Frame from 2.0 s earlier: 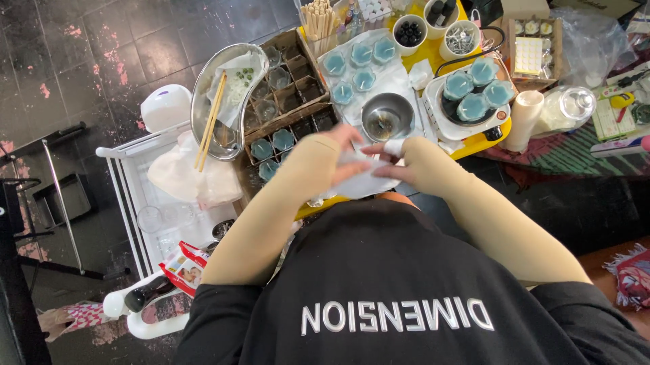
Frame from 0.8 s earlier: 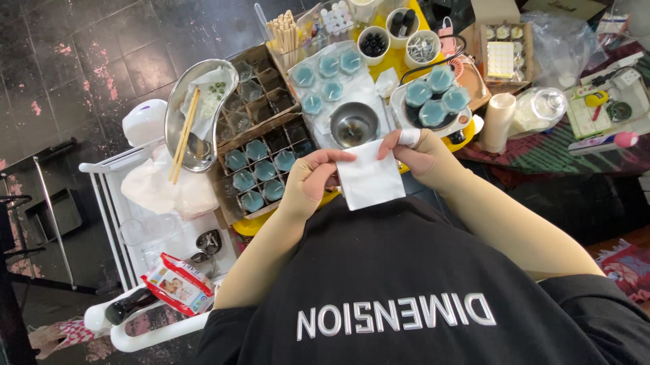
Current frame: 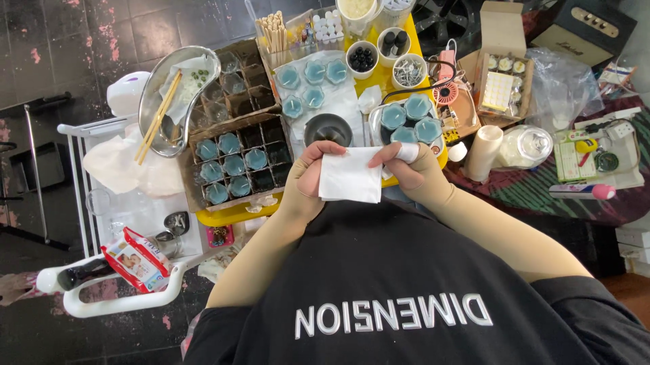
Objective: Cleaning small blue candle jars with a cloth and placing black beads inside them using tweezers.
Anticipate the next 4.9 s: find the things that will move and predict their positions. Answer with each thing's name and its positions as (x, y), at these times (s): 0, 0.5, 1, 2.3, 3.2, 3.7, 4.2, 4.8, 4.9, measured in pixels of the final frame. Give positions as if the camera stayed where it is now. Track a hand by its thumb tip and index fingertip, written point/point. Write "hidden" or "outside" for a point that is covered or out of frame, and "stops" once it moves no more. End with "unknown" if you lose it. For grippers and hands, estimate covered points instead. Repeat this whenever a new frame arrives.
white cloth: (350, 174) (361, 172) (368, 117) (370, 99) (353, 121) (349, 127) (351, 130) (360, 137) (363, 136)
white plastic bottle: (457, 153) (457, 153) (457, 153) (521, 144) (366, 157) (356, 161) (359, 166) (370, 170) (371, 170)
left hand: (331, 160)/(338, 151) (357, 172)/(358, 151) (357, 121)/(366, 96) (363, 120)/(367, 102) (332, 139)/(353, 95) (328, 143)/(351, 102) (331, 149)/(356, 110) (340, 155)/(364, 115) (343, 156)/(367, 114)
right hand: (385, 161)/(375, 168) (378, 176)/(383, 168) (485, 162)/(480, 162) (494, 147)/(530, 130) (353, 176)/(359, 139) (346, 181)/(354, 142) (352, 188)/(359, 135) (363, 193)/(369, 137) (366, 191)/(370, 140)

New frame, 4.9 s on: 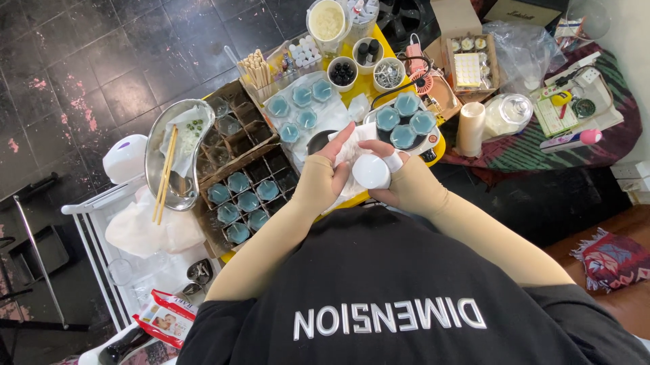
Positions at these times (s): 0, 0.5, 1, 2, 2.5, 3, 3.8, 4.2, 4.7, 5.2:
white cloth: (354, 144) (369, 139) (339, 124) (352, 114) (360, 117) (367, 147) (360, 175) (359, 179) (362, 179) (347, 174)
white plastic bottle: (371, 171) (426, 155) (510, 133) (463, 113) (455, 118) stops
left hand: (342, 166)/(353, 123) (354, 160)/(362, 117) (333, 143)/(322, 102) (348, 131)/(330, 97) (355, 136)/(342, 99) (351, 165)/(344, 118) (277, 190)/(255, 179) (280, 190)/(257, 183) (277, 195)/(255, 185) (267, 190)/(278, 173)
right hand: (371, 192)/(362, 146) (397, 176)/(405, 138) (467, 153)/(485, 132) (444, 121)/(458, 114) (445, 134)/(482, 115) (460, 138)/(470, 126) (360, 175)/(353, 170) (360, 181)/(351, 177) (362, 181)/(354, 180) (351, 173)/(341, 168)

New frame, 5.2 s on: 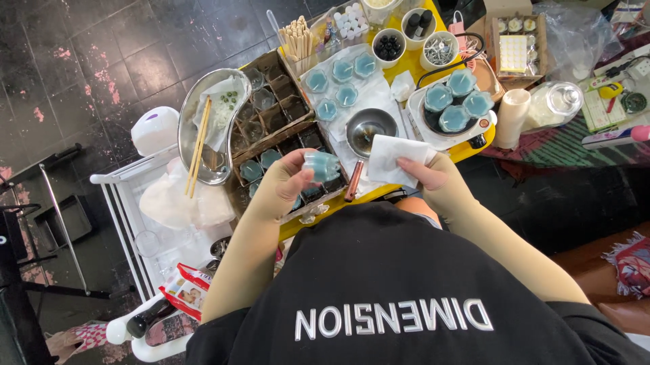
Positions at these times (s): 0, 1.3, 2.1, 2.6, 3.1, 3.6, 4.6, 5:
white cloth: (396, 160) (450, 154) (452, 155) (448, 158) (452, 152) (411, 161) (441, 139) (438, 143)
small blue candle jar: (322, 166) (404, 134) (407, 132) (407, 134) (405, 134) (365, 118) (373, 125) (390, 127)
left hand: (311, 172)/(319, 155) (406, 153)/(387, 126) (410, 149)/(394, 124) (408, 152)/(393, 126) (404, 152)/(393, 129) (363, 124)/(352, 112) (358, 127)/(366, 112) (375, 140)/(374, 117)
right hand: (401, 160)/(389, 153) (456, 150)/(461, 149) (456, 154)/(463, 150) (459, 154)/(466, 152) (462, 148)/(470, 147) (415, 166)/(413, 163) (439, 142)/(447, 137) (446, 135)/(457, 135)

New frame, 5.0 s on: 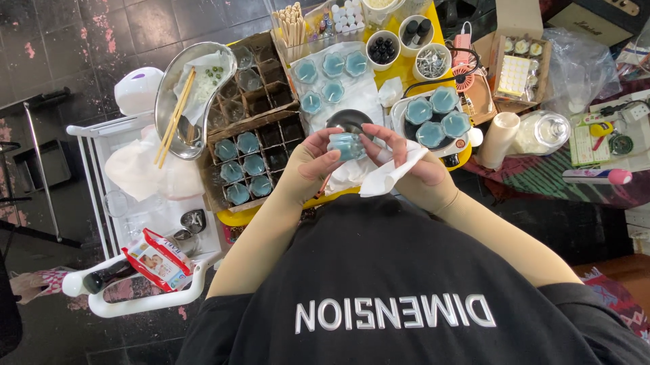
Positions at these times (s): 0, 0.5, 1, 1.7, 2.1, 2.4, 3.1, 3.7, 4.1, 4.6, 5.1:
white cloth: (389, 172) (387, 183) (372, 182) (387, 163) (381, 162) (379, 141) (377, 158) (384, 141) (380, 142) (393, 142) (367, 150)
small blue candle jar: (346, 147) (340, 139) (331, 122) (359, 160) (361, 162) (358, 162) (346, 147) (365, 145) (355, 144) (343, 143) (348, 148)
left hand: (336, 154)/(341, 131) (333, 145)/(334, 128) (324, 122)/(324, 116) (355, 180)/(356, 147) (359, 184)/(353, 146) (364, 180)/(343, 124) (360, 159)/(320, 105) (368, 161)/(356, 129) (366, 165)/(375, 148) (346, 152)/(341, 126) (340, 141)/(356, 133)
right hand: (396, 166)/(408, 167) (388, 183)/(394, 184) (381, 188)/(372, 179) (390, 163)/(378, 155) (386, 165)/(371, 155) (384, 154)/(375, 128) (391, 171)/(381, 142) (414, 132)/(373, 123) (385, 146)/(373, 136) (405, 130)/(390, 120) (391, 160)/(372, 145)

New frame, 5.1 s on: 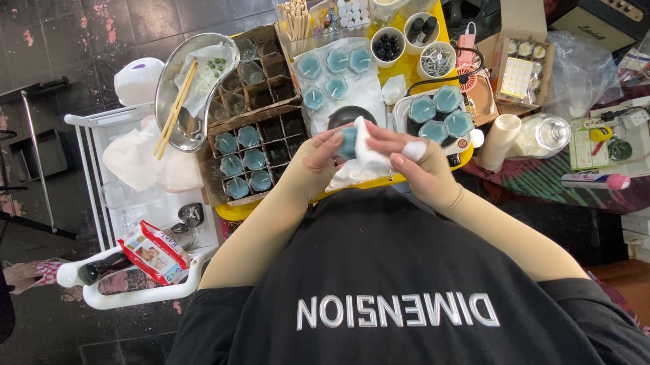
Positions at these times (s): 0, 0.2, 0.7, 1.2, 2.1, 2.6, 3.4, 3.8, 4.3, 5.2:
white cloth: (368, 145) (363, 152) (376, 147) (356, 159) (371, 164) (398, 138) (381, 162) (419, 149) (405, 155) (395, 153)
small blue candle jar: (348, 143) (346, 149) (358, 154) (356, 155) (353, 157) (359, 161) (365, 157) (398, 152) (387, 156) (379, 155)
left hand: (340, 135)/(357, 128) (342, 142)/(357, 136) (350, 150)/(360, 137) (352, 148)/(364, 135) (343, 151)/(359, 140) (355, 168)/(359, 140) (369, 180)/(368, 145) (317, 139)/(330, 117) (327, 169)/(335, 132) (322, 176)/(330, 136)
right hand: (391, 156)/(373, 140) (375, 162)/(364, 150) (380, 140)/(375, 133) (366, 165)/(360, 147) (378, 163)/(370, 141) (401, 137)/(387, 135) (399, 155)/(370, 146) (429, 143)/(396, 148) (420, 152)/(386, 156) (410, 149)/(380, 156)

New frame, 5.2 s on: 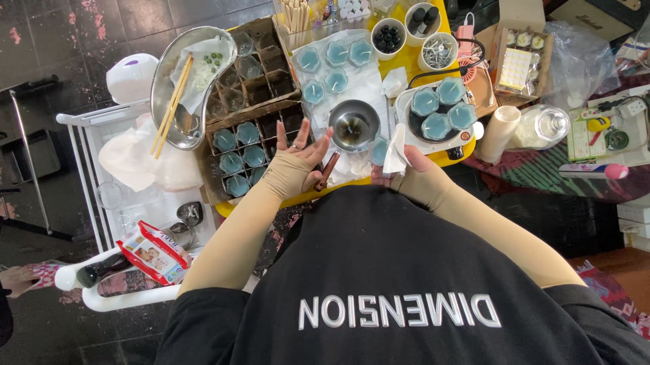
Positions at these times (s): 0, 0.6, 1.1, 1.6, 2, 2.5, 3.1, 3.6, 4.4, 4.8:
white cloth: (395, 149) (394, 152) (401, 149) (407, 150) (398, 151) (394, 149) (397, 152) (386, 148) (385, 152) (382, 152)
small blue candle jar: (379, 151) (378, 153) (383, 152) (388, 153) (381, 153) (378, 152) (380, 152) (366, 164) (367, 162) (362, 154)
left hand: (321, 174)/(329, 133) (322, 174)/(326, 138) (246, 136)/(292, 103) (288, 168)/(285, 112) (326, 170)/(339, 136) (329, 171)/(325, 130) (356, 175)/(346, 121) (366, 187)/(371, 150) (367, 186)/(366, 137) (363, 169)/(360, 126)
right hand: (410, 144)/(380, 152) (409, 147)/(380, 156) (412, 142)/(381, 150) (415, 142)/(389, 149) (411, 146)/(382, 151) (407, 143)/(380, 151) (410, 144)/(380, 142) (393, 145)/(371, 144) (382, 164)/(365, 149) (366, 169)/(365, 142)

